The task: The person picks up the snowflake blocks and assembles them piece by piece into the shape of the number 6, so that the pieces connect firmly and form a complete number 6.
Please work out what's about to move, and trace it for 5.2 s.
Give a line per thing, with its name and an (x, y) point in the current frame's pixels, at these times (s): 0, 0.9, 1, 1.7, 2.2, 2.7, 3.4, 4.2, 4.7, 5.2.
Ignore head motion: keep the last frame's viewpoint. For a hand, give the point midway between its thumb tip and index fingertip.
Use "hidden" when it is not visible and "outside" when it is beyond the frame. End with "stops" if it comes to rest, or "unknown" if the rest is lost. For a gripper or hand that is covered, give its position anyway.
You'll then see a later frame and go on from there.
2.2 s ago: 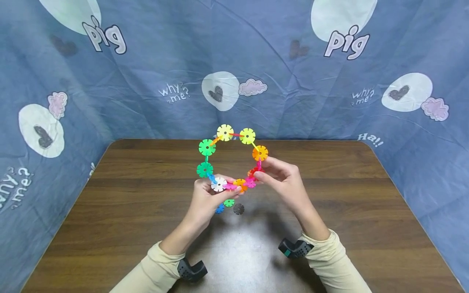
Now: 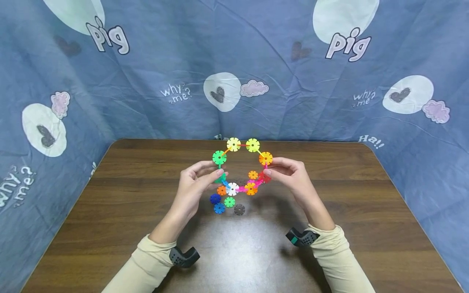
ring of multicolored snowflake blocks: (243, 168) (232, 167) (233, 169) (235, 199) (237, 220) (229, 218) (230, 217) (229, 205) stops
light green snowflake block: (229, 202) (229, 202) (229, 202) (242, 184) (242, 180) (239, 184) (237, 184) (231, 173) (229, 172) (234, 175)
light blue snowflake block: (219, 208) (219, 208) (219, 208) (219, 208) (219, 208) (219, 208) (219, 208) (219, 208) (231, 190) (249, 167)
left hand: (215, 167) (201, 158) (202, 159) (213, 173) (224, 189) (223, 188) (224, 186) (219, 174) (216, 174) (220, 177)
right hand: (258, 168) (243, 182) (231, 193) (238, 184) (239, 180) (237, 185) (234, 184) (210, 202) (224, 190) (243, 167)

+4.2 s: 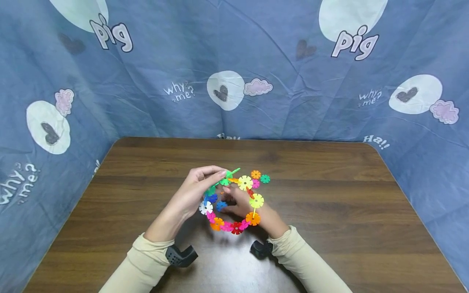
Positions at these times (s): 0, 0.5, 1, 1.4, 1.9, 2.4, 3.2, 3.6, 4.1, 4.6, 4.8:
ring of multicolored snowflake blocks: (232, 205) (230, 207) (231, 206) (232, 207) (230, 207) (231, 208) (240, 198) (244, 201) (239, 198) (239, 203) (237, 208)
light green snowflake block: (234, 173) (232, 172) (236, 175) (238, 177) (237, 178) (236, 179) (227, 171) (223, 181) (218, 177) (220, 180) (220, 181)
light blue snowflake block: (221, 207) (233, 190) (252, 167) (249, 169) (247, 171) (245, 173) (232, 162) (224, 171) (219, 167) (222, 171) (223, 172)
left hand: (222, 173) (219, 173) (222, 177) (224, 178) (224, 178) (224, 178) (215, 168) (218, 172) (213, 168) (214, 171) (215, 172)
right hand: (212, 201) (226, 189) (246, 166) (243, 169) (241, 172) (239, 173) (238, 178) (235, 180) (240, 181) (235, 211) (238, 208)

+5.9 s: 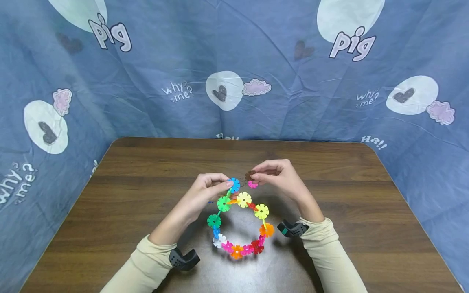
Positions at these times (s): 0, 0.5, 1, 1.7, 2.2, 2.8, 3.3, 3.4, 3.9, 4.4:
ring of multicolored snowflake blocks: (240, 225) (234, 235) (227, 237) (234, 228) stops
light blue snowflake block: (234, 186) (237, 192) (236, 196) (233, 188) (233, 188) (231, 188) (234, 190) (235, 190) (234, 193) (235, 195)
brown snowflake block: (250, 176) (245, 182) (243, 187) (238, 180) (239, 178) (235, 178) (240, 181) (240, 180) (239, 182) (238, 185)
pink snowflake block: (253, 184) (253, 184) (253, 184) (253, 184) (253, 184) (254, 186) (247, 177) (248, 175) (246, 176) (243, 176)
right hand: (245, 176) (241, 181) (238, 187) (242, 181) (245, 184) (246, 184) (238, 174) (236, 177) (232, 177) (236, 173)

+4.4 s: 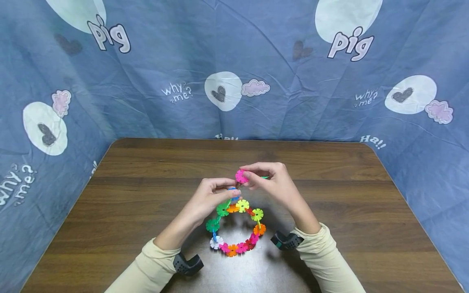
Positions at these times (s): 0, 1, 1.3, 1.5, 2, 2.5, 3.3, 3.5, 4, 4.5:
ring of multicolored snowflake blocks: (237, 229) (238, 233) (236, 232) (236, 232) (235, 233) (236, 233) (233, 239) stops
light green snowflake block: (228, 203) (227, 206) (223, 206) (222, 206) (222, 208) (221, 208) (221, 211) stops
light blue snowflake block: (234, 195) (231, 198) (226, 198) (226, 197) (224, 200) (224, 200) stops
brown snowflake block: (237, 186) (234, 190) (229, 189) (228, 189) (227, 190) (227, 190) (228, 194) stops
pink snowflake block: (242, 177) (237, 180) (232, 180) (231, 180) (230, 181) (229, 181) (232, 185) stops
dark green snowflake block: (264, 178) (264, 178) (264, 178) (264, 178) (263, 181) (252, 173) (241, 181) stops
left hand: (232, 188) (230, 182) (225, 180) (225, 180) (223, 181) (223, 180) (226, 183) (226, 184) (227, 185) (226, 181)
right hand: (235, 173) (231, 176) (238, 173) (251, 175) (255, 181) (247, 173) (237, 180) (237, 180) stops

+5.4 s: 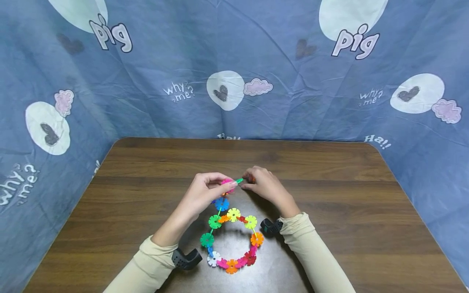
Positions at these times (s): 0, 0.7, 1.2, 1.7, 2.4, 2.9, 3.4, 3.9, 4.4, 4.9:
ring of multicolored snowflake blocks: (232, 241) (233, 240) (233, 240) (234, 241) (233, 243) (234, 252) stops
light green snowflake block: (219, 213) (219, 213) (219, 213) (220, 213) (220, 215) (217, 225) (214, 225) stops
light blue snowflake block: (222, 204) (222, 204) (222, 204) (223, 204) (223, 206) (219, 216) (216, 215) stops
brown snowflake block: (225, 197) (225, 196) (225, 197) (225, 198) (226, 198) (221, 207) (216, 206) stops
pink snowflake block: (229, 186) (228, 185) (229, 185) (228, 185) (230, 188) (222, 197) (217, 196) stops
dark green snowflake block: (239, 181) (239, 182) (239, 182) (239, 182) (239, 185) (230, 191) (225, 188) stops
brown snowflake block: (245, 182) (251, 172) (247, 175) (247, 176) (246, 180) (236, 183) (229, 181) stops
orange snowflake block: (256, 178) (256, 178) (256, 178) (256, 178) (256, 178) (256, 178) (256, 178) (255, 179) (250, 177) (242, 183)
right hand: (235, 182) (246, 172) (245, 175) (246, 176) (242, 181) (233, 182) (246, 178) (247, 179) (246, 178) (240, 184)

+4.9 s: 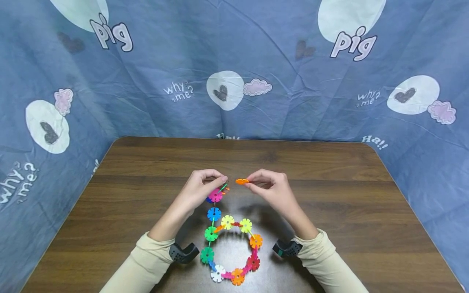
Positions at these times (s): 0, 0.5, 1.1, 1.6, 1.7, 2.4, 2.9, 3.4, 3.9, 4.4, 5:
orange snowflake block: (243, 181) (240, 185) (238, 184) (238, 186) (237, 184) (234, 180) stops
orange snowflake block: (226, 190) (226, 190) (226, 190) (226, 190) (226, 190) (226, 190) (225, 193) (247, 182) stops
right hand: (239, 183) (236, 186) (236, 188) (233, 187) (233, 186) (224, 185) (218, 191) (241, 181) stops

